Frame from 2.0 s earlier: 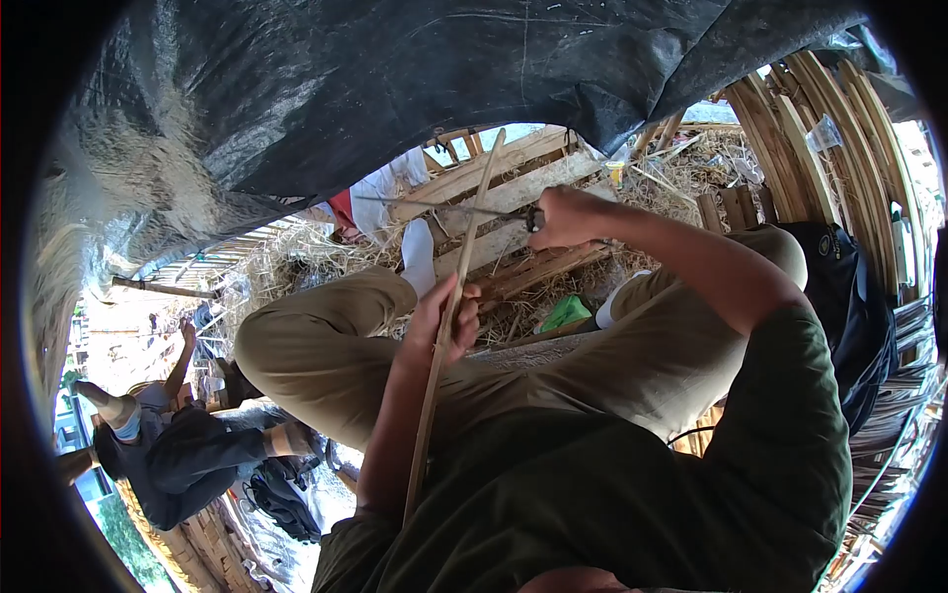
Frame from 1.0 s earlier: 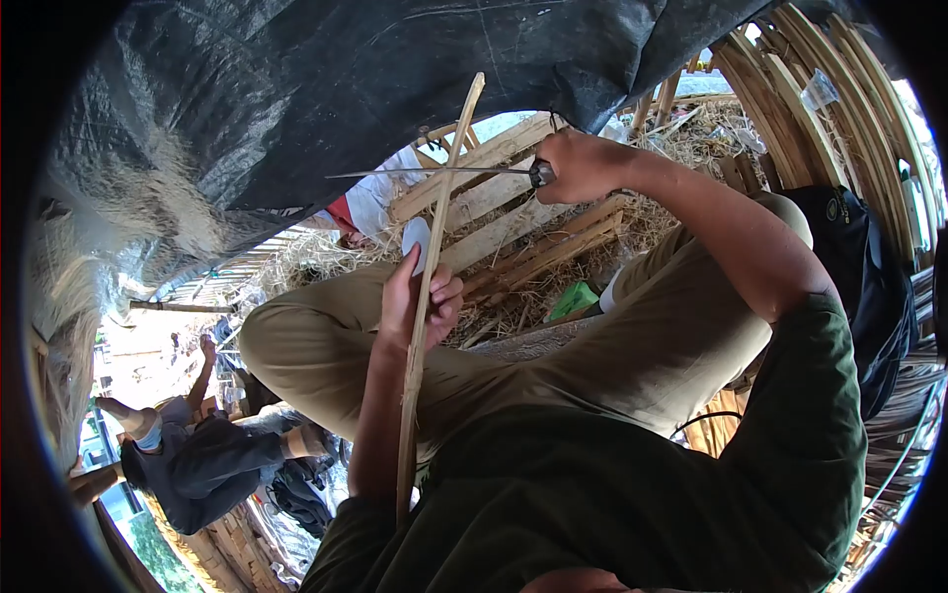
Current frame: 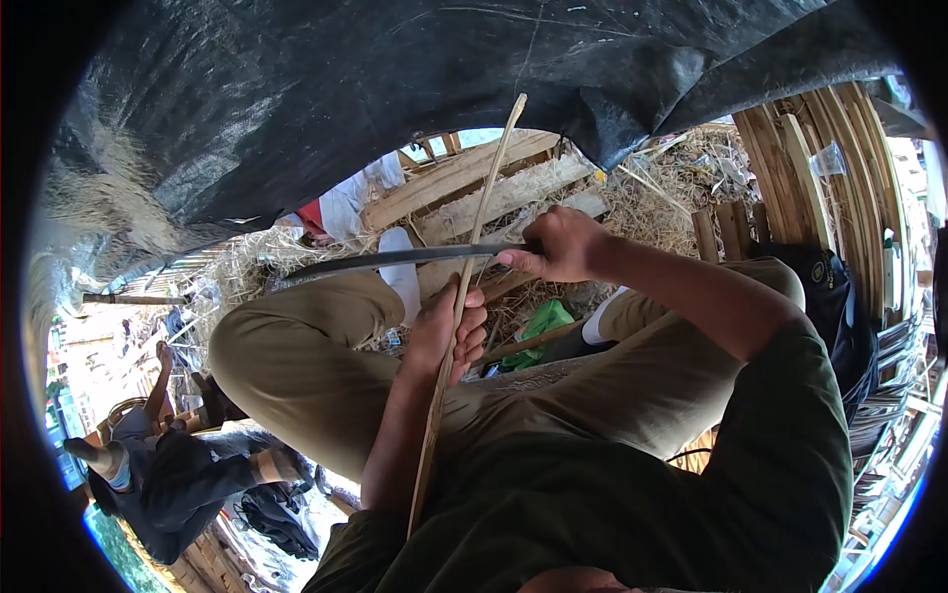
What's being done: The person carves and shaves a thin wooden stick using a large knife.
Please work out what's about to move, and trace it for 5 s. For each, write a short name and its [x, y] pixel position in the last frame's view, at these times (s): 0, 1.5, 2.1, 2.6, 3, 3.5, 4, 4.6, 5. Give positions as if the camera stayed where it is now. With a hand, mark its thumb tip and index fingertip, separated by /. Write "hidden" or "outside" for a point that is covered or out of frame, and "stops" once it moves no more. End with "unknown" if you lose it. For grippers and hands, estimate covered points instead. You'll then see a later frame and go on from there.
thin wooden stick: [458, 307] [440, 317] [437, 329] [442, 323] [444, 317] [448, 314] [448, 319] [447, 320] [455, 325]
large dark-bladed knife: [427, 254] [440, 207] [423, 191] [422, 213] [426, 209] [432, 231] [453, 187] [470, 163] [469, 141]
left hand: [454, 272]/[470, 304] [450, 295]/[442, 306] [441, 304]/[442, 321] [453, 300]/[447, 315] [457, 299]/[450, 316] [457, 303]/[453, 323] [458, 306]/[453, 327] [457, 312]/[447, 332] [462, 310]/[459, 335]
right hand: [500, 264]/[549, 257] [512, 206]/[548, 184] [502, 220]/[550, 207] [491, 235]/[539, 219] [498, 227]/[544, 210] [510, 215]/[552, 198] [513, 201]/[553, 188] [513, 193]/[560, 190] [513, 171]/[567, 178]

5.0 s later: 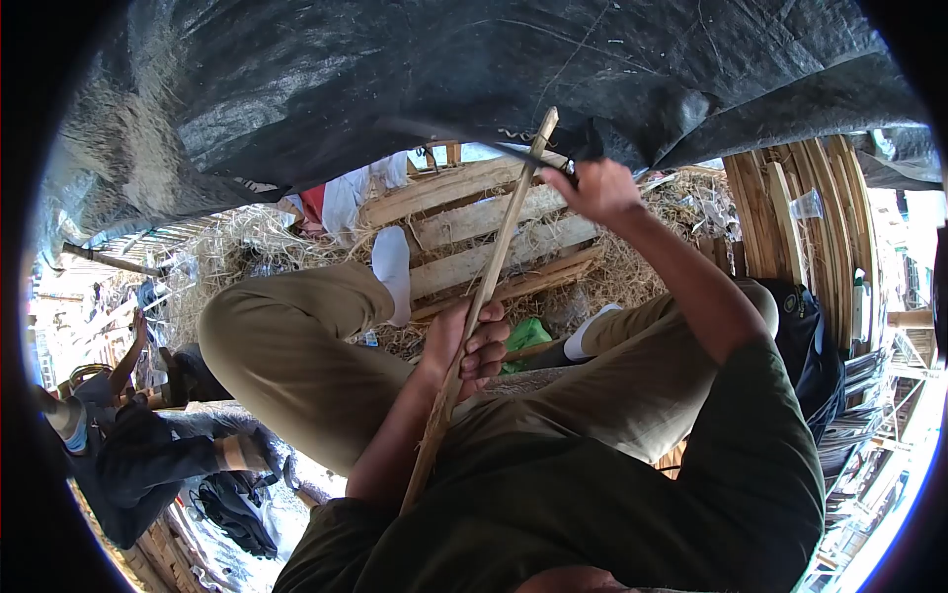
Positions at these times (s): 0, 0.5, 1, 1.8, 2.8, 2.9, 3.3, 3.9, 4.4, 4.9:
large dark-bladed knife: [501, 147] [438, 216] [471, 198] [465, 211] [456, 206] [455, 233] [464, 221] [505, 147] [480, 184] [470, 200]
left hand: [483, 296]/[481, 317] [470, 286]/[475, 312] [465, 280]/[474, 317] [471, 294]/[475, 324] [480, 300]/[477, 323] [483, 302]/[480, 325] [485, 302]/[484, 326] [488, 302]/[488, 328] [482, 296]/[482, 324] [481, 298]/[483, 327]
right hand: [539, 179]/[581, 194] [516, 229]/[562, 227] [523, 220]/[565, 213] [524, 219]/[566, 222] [526, 221]/[564, 214] [529, 224]/[565, 210] [536, 213]/[570, 198] [550, 180]/[586, 188] [541, 203]/[575, 198] [539, 212]/[573, 202]

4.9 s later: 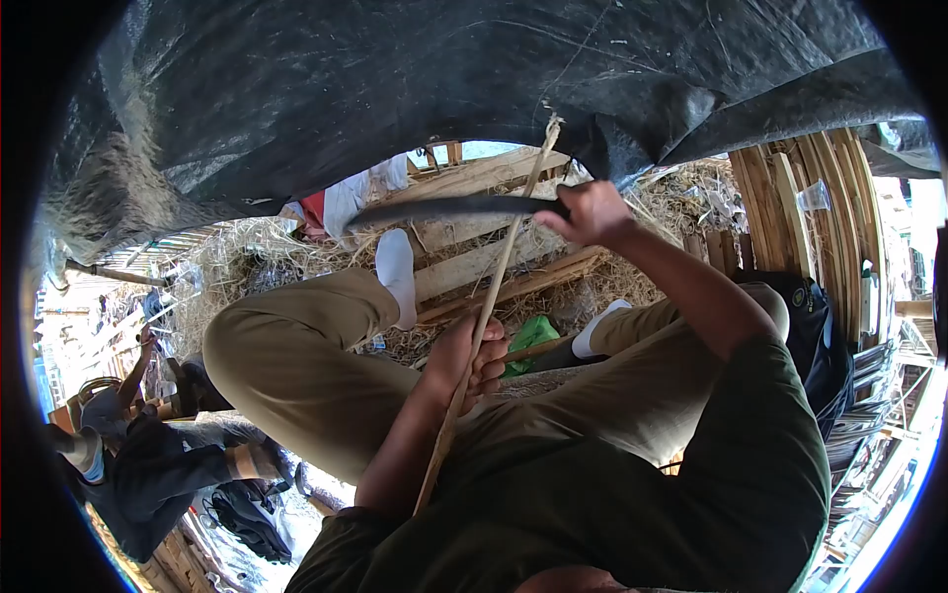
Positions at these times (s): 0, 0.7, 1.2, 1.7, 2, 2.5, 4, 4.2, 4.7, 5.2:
thin wooden stick: [484, 316] [489, 320] [480, 318] [491, 318] [505, 325] [474, 320] [500, 364] [493, 362] [492, 320] [492, 298]
large dark-bladed knife: [471, 205] [512, 140] [512, 162] [502, 179] [591, 150] [586, 195] [612, 157] [573, 167] [548, 133] [528, 132]
left hand: [485, 307]/[488, 338] [488, 321]/[488, 342] [484, 315]/[482, 346] [489, 314]/[490, 348] [503, 324]/[502, 353] [473, 313]/[478, 344] [528, 341]/[509, 369] [524, 336]/[506, 364] [493, 293]/[496, 335] [482, 290]/[488, 337]
right hand: [542, 215]/[577, 203] [562, 171]/[595, 177] [563, 185]/[595, 182] [569, 188]/[603, 182] [601, 158]/[632, 167] [586, 220]/[622, 214] [684, 220]/[704, 222] [632, 215]/[652, 216] [601, 173]/[606, 175] [583, 163]/[593, 168]

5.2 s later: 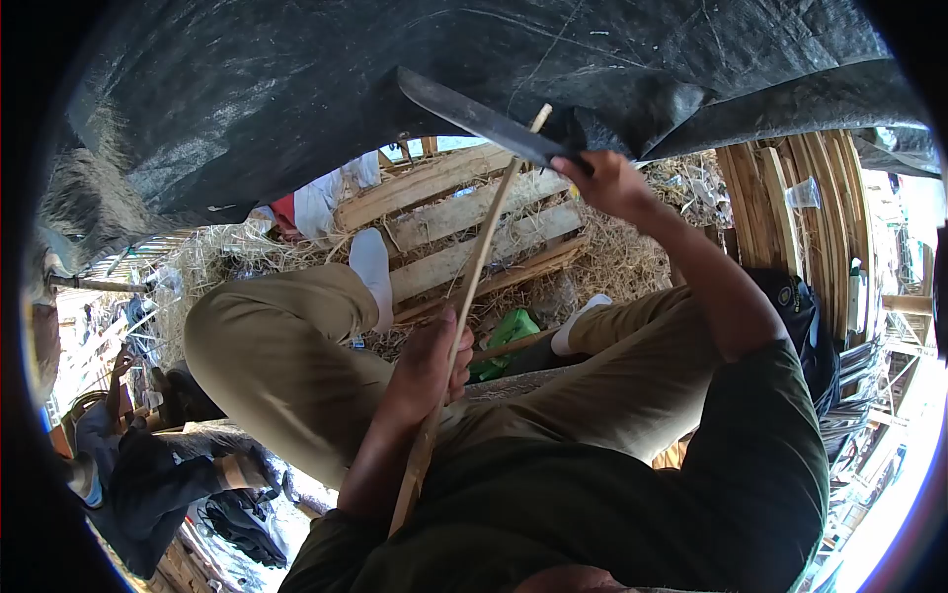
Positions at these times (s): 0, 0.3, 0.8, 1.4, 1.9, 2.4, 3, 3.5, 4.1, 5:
thin wooden stick: [461, 316] [466, 326] [469, 330] [474, 323] [469, 325] [477, 347] [466, 321] [464, 319] [460, 326] [455, 323]
large dark-bladed knife: [501, 129] [502, 146] [516, 141] [454, 208] [507, 156] [517, 182] [470, 214] [485, 189] [485, 194] [447, 229]
left hand: [450, 308]/[458, 355] [454, 317]/[462, 363] [453, 322]/[461, 366] [460, 321]/[467, 365] [459, 324]/[466, 365] [475, 329]/[476, 365] [465, 326]/[464, 355] [460, 320]/[462, 351] [454, 313]/[461, 354] [445, 310]/[457, 349]
right hand: [560, 163]/[571, 166] [552, 174]/[572, 188] [551, 177]/[574, 202] [524, 210]/[543, 219] [552, 181]/[567, 191] [542, 208]/[566, 231] [520, 229]/[543, 244] [522, 209]/[549, 223] [521, 223]/[547, 234] [503, 244]/[525, 252]

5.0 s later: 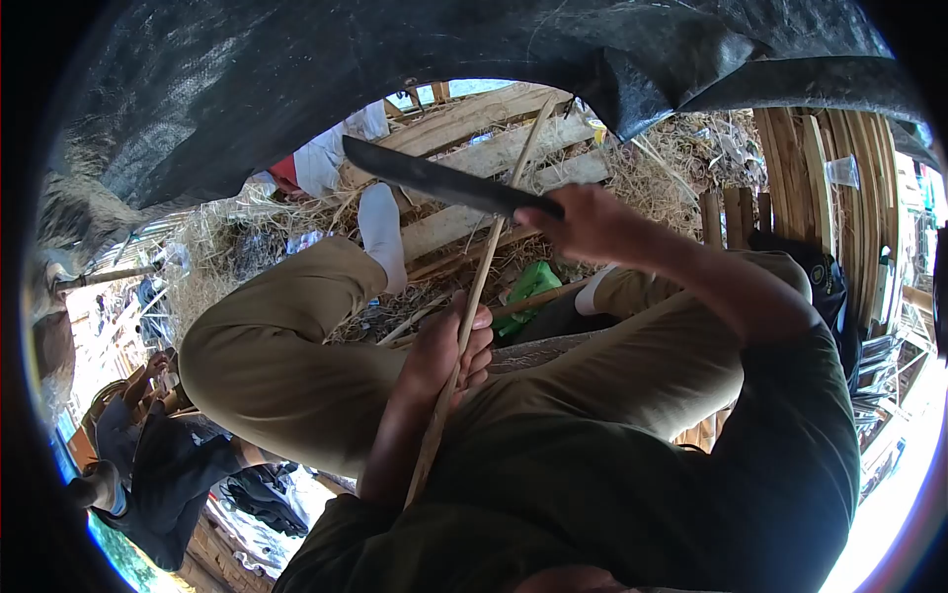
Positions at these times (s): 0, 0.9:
large dark-bladed knife: [462, 188] [483, 162]

